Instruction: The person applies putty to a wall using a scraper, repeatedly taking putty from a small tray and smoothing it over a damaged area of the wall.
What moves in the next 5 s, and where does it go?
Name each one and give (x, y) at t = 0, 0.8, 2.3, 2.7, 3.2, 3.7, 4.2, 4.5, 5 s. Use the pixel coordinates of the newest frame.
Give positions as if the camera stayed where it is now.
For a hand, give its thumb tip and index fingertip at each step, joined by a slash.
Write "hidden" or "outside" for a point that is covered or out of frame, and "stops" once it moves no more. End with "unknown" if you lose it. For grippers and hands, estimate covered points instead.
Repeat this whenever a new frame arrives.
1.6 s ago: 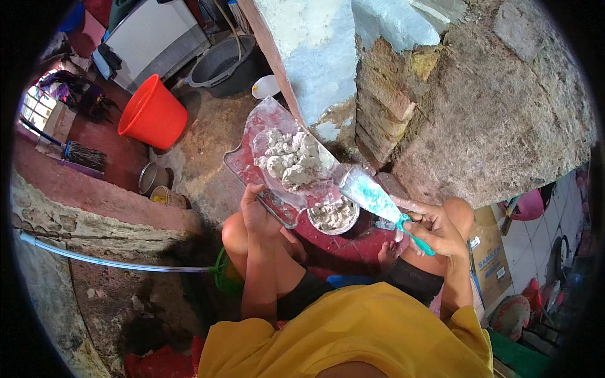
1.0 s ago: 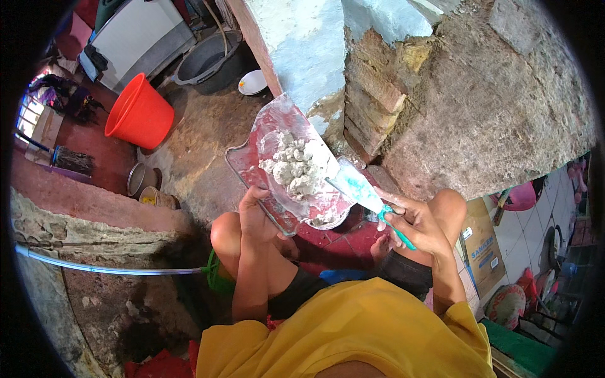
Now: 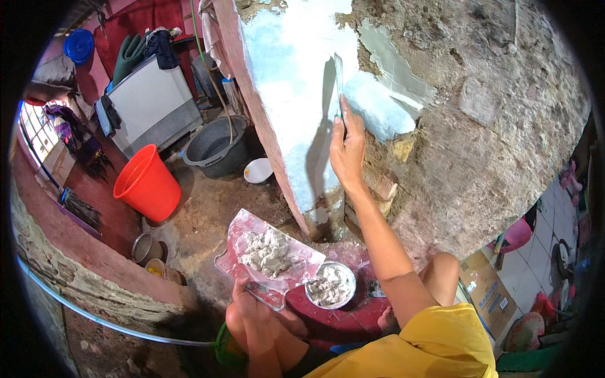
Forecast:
teal-handled putty scraper: (339, 90) (341, 83) (322, 76) (337, 68) (341, 71) (346, 82) (344, 95) (326, 112) (319, 132)
right hand: (339, 121)/(344, 99) (337, 114)/(343, 91) (319, 105)/(325, 84) (334, 98)/(338, 76) (338, 101)/(343, 79) (339, 113)/(345, 94) (337, 117)/(345, 97) (326, 133)/(330, 112) (326, 156)/(325, 133)

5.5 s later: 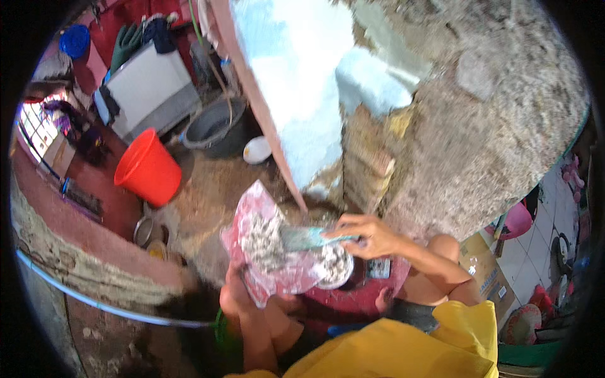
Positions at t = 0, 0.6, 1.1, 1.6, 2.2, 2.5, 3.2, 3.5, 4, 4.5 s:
teal-handled putty scraper: (317, 237) (371, 212) (368, 250) (365, 240) (364, 250) (354, 239) (352, 240) (356, 242) (372, 252) (347, 262)
red plastic tray with putty: (269, 246) (289, 250) (286, 241) (295, 248) (304, 252) (317, 257) (301, 250) (298, 251) (286, 232) (310, 239)
left hand: (240, 260)/(251, 241) (257, 262)/(269, 246) (266, 262)/(281, 246) (269, 264)/(280, 251) (280, 268)/(302, 253) (293, 263)/(309, 250) (268, 263)/(283, 238) (265, 262)/(280, 240) (271, 253)/(281, 235) (301, 265)/(311, 248)
right hand: (347, 245)/(329, 235) (393, 220)/(382, 213) (385, 248)/(371, 241) (391, 243)/(377, 232) (380, 248)/(366, 240) (373, 242)/(358, 231) (387, 242)/(362, 240) (389, 245)/(368, 243) (398, 257)/(385, 247) (360, 268)/(352, 261)

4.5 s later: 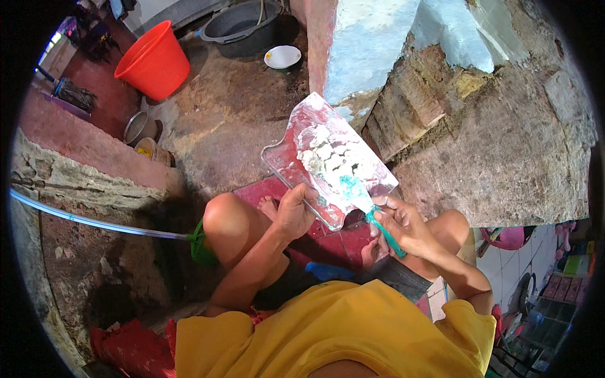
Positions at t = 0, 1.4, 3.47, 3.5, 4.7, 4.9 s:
teal-handled putty scraper: (364, 203) (370, 171) (432, 179) (434, 181) (389, 201) (401, 188)
red plastic tray with putty: (327, 163) (322, 179) (327, 212) (327, 214) (334, 197) (334, 182)
left hand: (309, 190)/(325, 173) (282, 179)/(304, 157) (288, 188)/(307, 185) (289, 188)/(307, 187) (311, 177)/(328, 173) (305, 172)/(322, 164)
right hand: (377, 215)/(369, 203) (413, 200)/(387, 179) (457, 178)/(452, 175) (458, 177)/(454, 174) (405, 198)/(408, 190) (423, 197)/(422, 181)

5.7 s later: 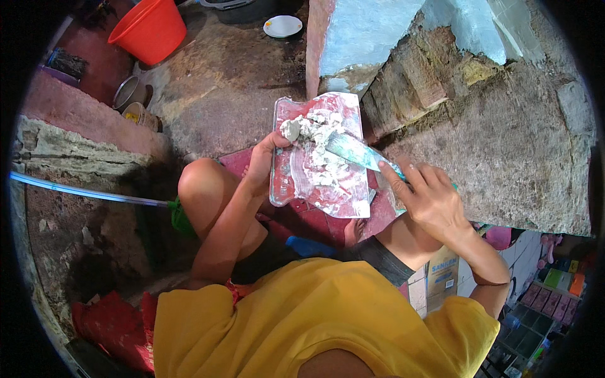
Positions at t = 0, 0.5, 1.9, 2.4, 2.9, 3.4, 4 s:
teal-handled putty scraper: (365, 156) (363, 153) (381, 174) (414, 173) (394, 173) (381, 134) (365, 154)
red plastic tray with putty: (320, 156) (316, 152) (314, 155) (320, 164) (314, 175) (330, 207) (329, 200)
left hand: (287, 141)/(311, 128) (276, 137)/(303, 122) (269, 142)/(287, 123) (281, 142)/(303, 129) (273, 154)/(288, 140) (308, 177)/(325, 176) (306, 173)/(322, 173)
right hand: (411, 195)/(389, 163) (413, 191)/(389, 161) (402, 198)/(390, 184) (432, 196)/(425, 174) (414, 187)/(402, 178) (415, 145)/(408, 135) (391, 155)/(384, 147)

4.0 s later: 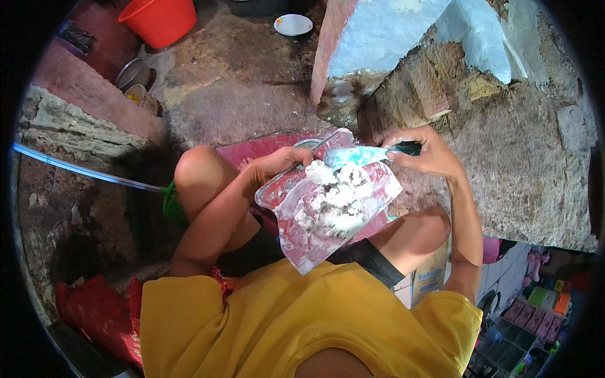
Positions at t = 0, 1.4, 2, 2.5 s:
teal-handled putty scraper: (367, 155) (357, 180) (397, 145) (376, 142)
red plastic tray with putty: (327, 198) (332, 174) (316, 135) (320, 141)
left hand: (306, 169)/(323, 170) (309, 147)/(328, 147) (284, 127)/(306, 119) (291, 131)/(312, 124)
right hand: (392, 158)/(386, 150) (413, 186)/(380, 173) (428, 166)/(419, 141) (412, 159)/(396, 137)

